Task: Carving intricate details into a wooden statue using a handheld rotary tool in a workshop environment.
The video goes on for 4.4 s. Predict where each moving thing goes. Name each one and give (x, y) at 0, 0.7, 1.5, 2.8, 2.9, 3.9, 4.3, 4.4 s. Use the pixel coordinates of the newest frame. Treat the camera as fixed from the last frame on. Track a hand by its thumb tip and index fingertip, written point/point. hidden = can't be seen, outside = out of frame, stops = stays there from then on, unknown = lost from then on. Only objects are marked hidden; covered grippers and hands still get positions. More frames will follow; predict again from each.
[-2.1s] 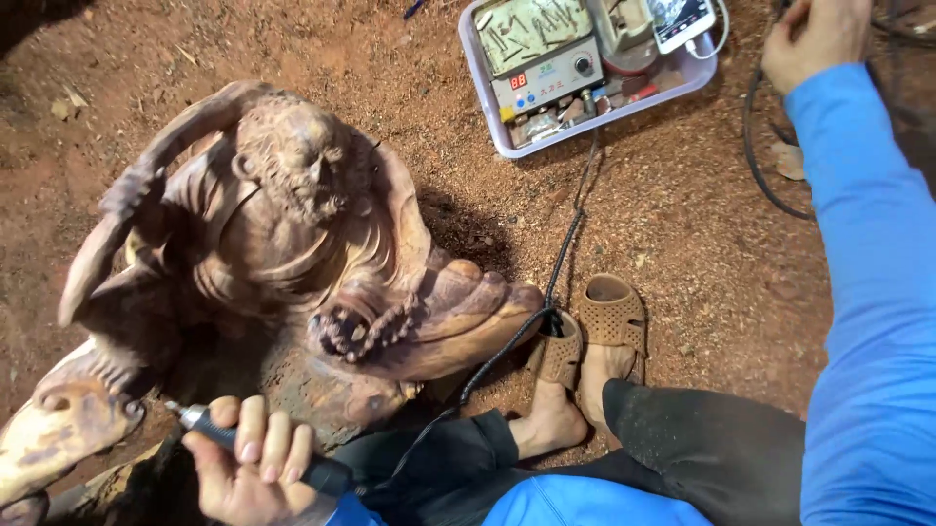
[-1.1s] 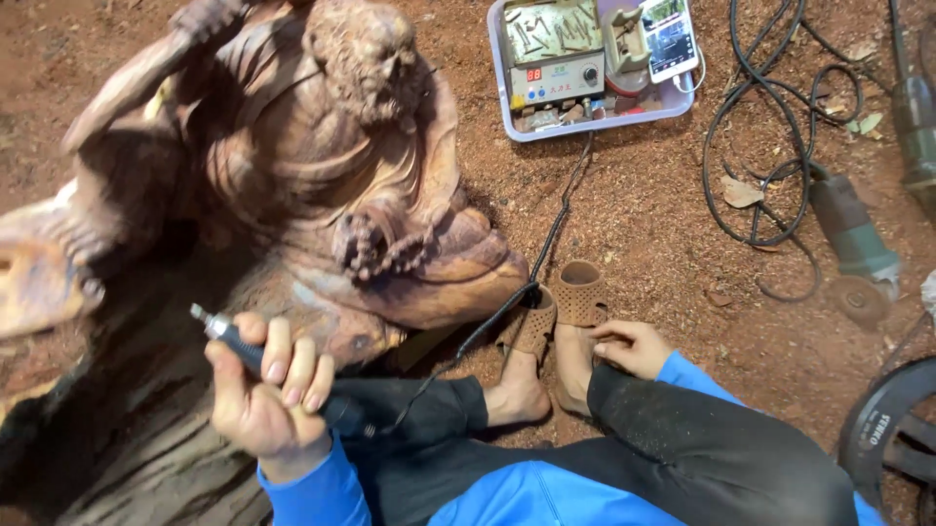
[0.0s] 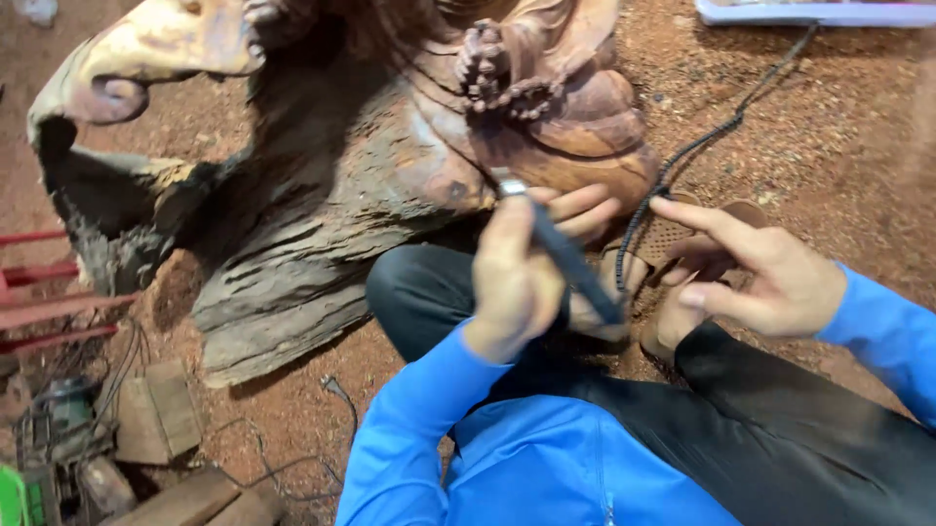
black handheld rotary tool: (563, 254) (638, 199) (605, 160) (617, 164) (612, 165) (607, 161) stops
left hand: (518, 202)/(544, 198) (585, 168)/(611, 158) (551, 138)/(582, 127) (562, 151)/(590, 134) (560, 153)/(583, 134) (553, 152)/(581, 137) stops
right hand: (693, 304)/(665, 211) (665, 243)/(628, 170) (638, 196)/(598, 140) (644, 202)/(606, 148) (643, 199)/(602, 151) (635, 187)/(593, 142) stops

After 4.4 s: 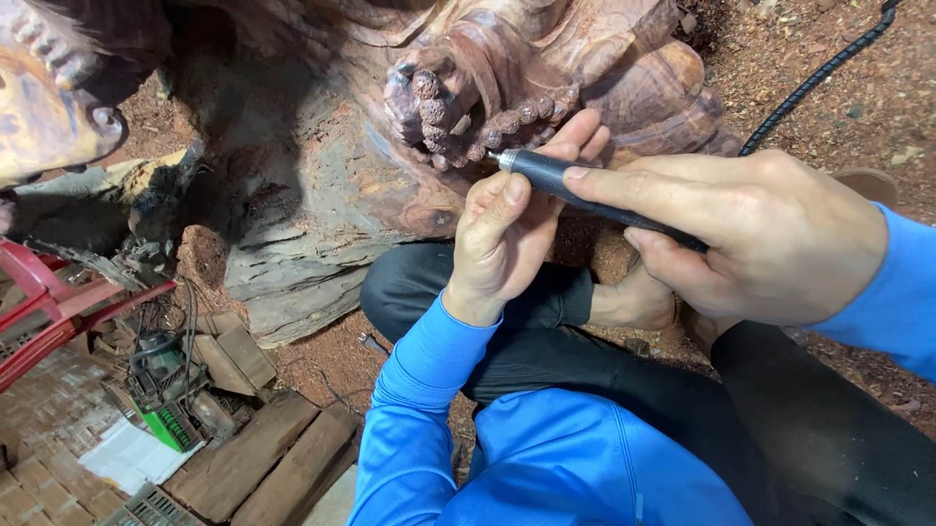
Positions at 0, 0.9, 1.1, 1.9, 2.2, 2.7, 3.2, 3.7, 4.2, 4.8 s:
black handheld rotary tool: (610, 200) (619, 207) (621, 209) (607, 312) (595, 291) (567, 285) (538, 277) (527, 267) (519, 265) (519, 260)
left hand: (524, 185)/(570, 149) (534, 188)/(578, 155) (535, 190)/(578, 160) (562, 222)/(605, 223) (563, 214)/(602, 216) (543, 194)/(599, 193) (514, 188)/(570, 202) (517, 175)/(574, 189) (510, 177)/(566, 197) (510, 175)/(564, 196)
right hand: (655, 235)/(583, 180) (671, 246)/(596, 186) (671, 252)/(595, 188) (662, 380)/(591, 326) (573, 356)/(547, 334) (509, 367)/(538, 349) (488, 333)/(517, 321) (467, 325)/(498, 314) (464, 322)/(492, 312) (467, 317)/(489, 308)

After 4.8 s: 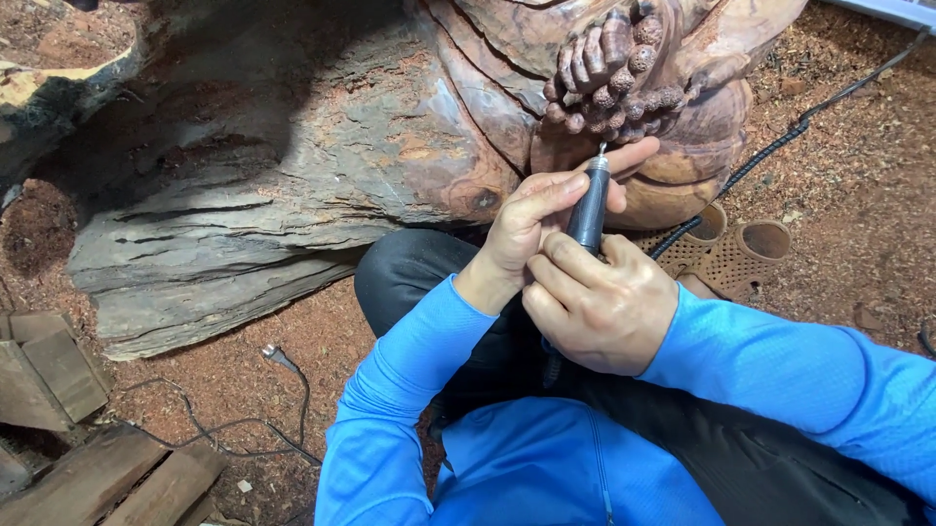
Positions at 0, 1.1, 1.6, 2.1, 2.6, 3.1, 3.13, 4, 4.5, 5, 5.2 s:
black handheld rotary tool: (581, 244) (580, 243) (585, 242) (585, 244) (592, 243) (577, 234) (576, 235) (567, 225) (564, 241) (551, 207) (553, 202)
left hand: (582, 172)/(615, 203) (587, 164)/(618, 200) (589, 164)/(622, 194) (589, 175)/(622, 205) (593, 175)/(630, 202) (590, 169)/(628, 196) (590, 166)/(627, 192) (569, 170)/(611, 210) (574, 180)/(608, 211) (570, 148)/(604, 181) (571, 146)/(605, 179)
right hand: (535, 284)/(543, 283) (531, 284)/(541, 280) (534, 286)/(544, 281) (532, 291)/(543, 282) (536, 300)/(551, 285) (514, 277)/(536, 277) (512, 273)/(533, 274) (510, 263)/(528, 266) (505, 275)/(522, 278) (495, 248)/(494, 242) (499, 246)/(496, 240)

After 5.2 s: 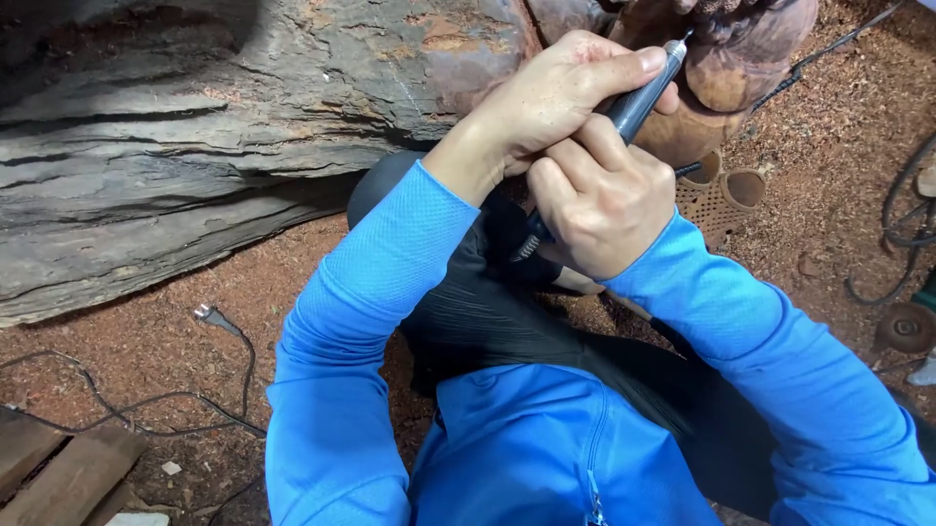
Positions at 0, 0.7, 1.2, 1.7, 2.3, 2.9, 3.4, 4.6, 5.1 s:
black handheld rotary tool: (614, 129) (611, 138) (603, 144) (641, 178) (650, 178) (645, 182) (643, 187) (650, 181) (709, 196)
left hand: (656, 63)/(666, 112) (653, 72)/(662, 119) (639, 81)/(650, 123) (663, 114)/(687, 119) (673, 120)/(686, 128) (675, 129)/(685, 132) (670, 133)/(681, 133) (671, 133)/(685, 137) (692, 135)/(720, 128)
right hand: (536, 175)/(539, 166) (532, 185)/(535, 175) (529, 187)/(538, 190) (641, 244)/(646, 211) (613, 217)/(657, 152) (606, 223)/(648, 160) (606, 225)/(647, 164) (614, 233)/(656, 164) (695, 251)/(715, 162)

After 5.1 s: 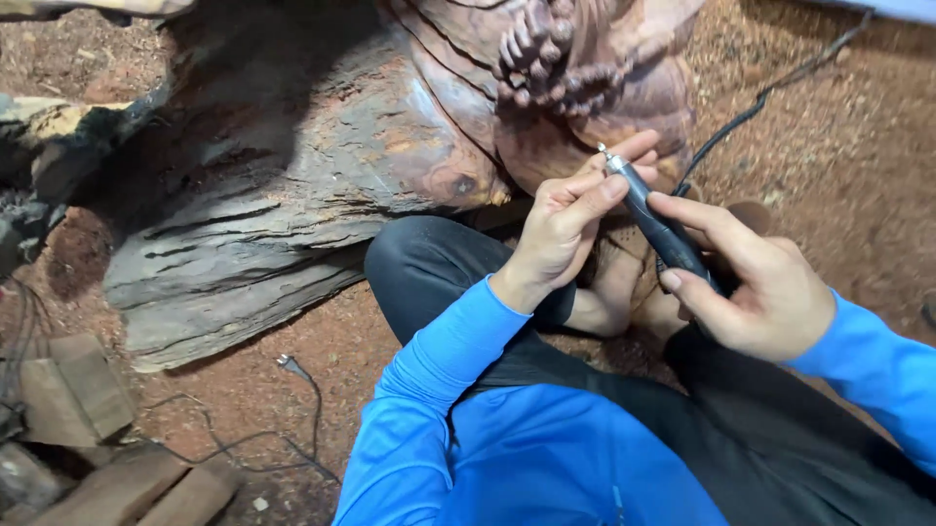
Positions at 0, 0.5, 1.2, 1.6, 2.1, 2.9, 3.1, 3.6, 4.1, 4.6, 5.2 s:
black handheld rotary tool: (663, 234) (641, 219) (642, 220) (641, 220) (641, 221) (652, 229) (652, 243) (659, 267) (687, 261) (758, 184) (773, 157)
left hand: (620, 188)/(645, 176) (603, 181)/(630, 172) (605, 181)/(633, 173) (603, 180)/(631, 171) (602, 182)/(629, 177) (604, 189)/(646, 167) (610, 200)/(644, 188) (619, 212)/(649, 209) (634, 205)/(663, 203) (640, 159)/(687, 131) (656, 154)/(691, 143)
right hand: (678, 286)/(659, 203) (661, 268)/(640, 194) (661, 269)/(641, 194) (664, 270)/(643, 195) (663, 271)/(639, 196) (678, 283)/(653, 207) (677, 304)/(653, 230) unknown

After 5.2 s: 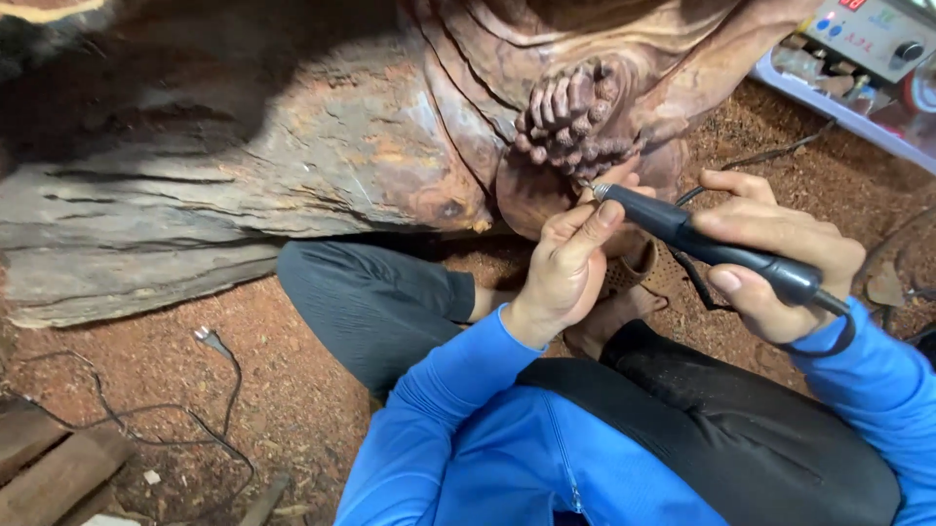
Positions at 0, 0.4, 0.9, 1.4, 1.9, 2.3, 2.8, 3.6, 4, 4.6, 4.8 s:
black handheld rotary tool: (705, 241) (698, 225) (700, 226) (705, 234) (700, 220) (699, 210) (703, 215) (715, 213) (716, 218) (707, 226) (712, 224)
left hand: (610, 209)/(640, 207) (606, 197)/(637, 197) (607, 197)/(641, 193) (606, 198)/(640, 190) (602, 190)/(636, 182) (596, 182)/(633, 166) (600, 190)/(635, 168) (609, 192)/(643, 179) (611, 195)/(641, 175) (601, 197)/(639, 191) (605, 197)/(640, 187)
right hand: (712, 271)/(706, 217) (703, 254)/(693, 215) (705, 256)/(698, 215) (702, 261)/(694, 217) (691, 250)/(683, 211) (690, 238)/(682, 192) (690, 246)/(678, 204) (713, 241)/(707, 198) (709, 244)/(705, 201) (702, 253)/(696, 212) (706, 252)/(698, 210)

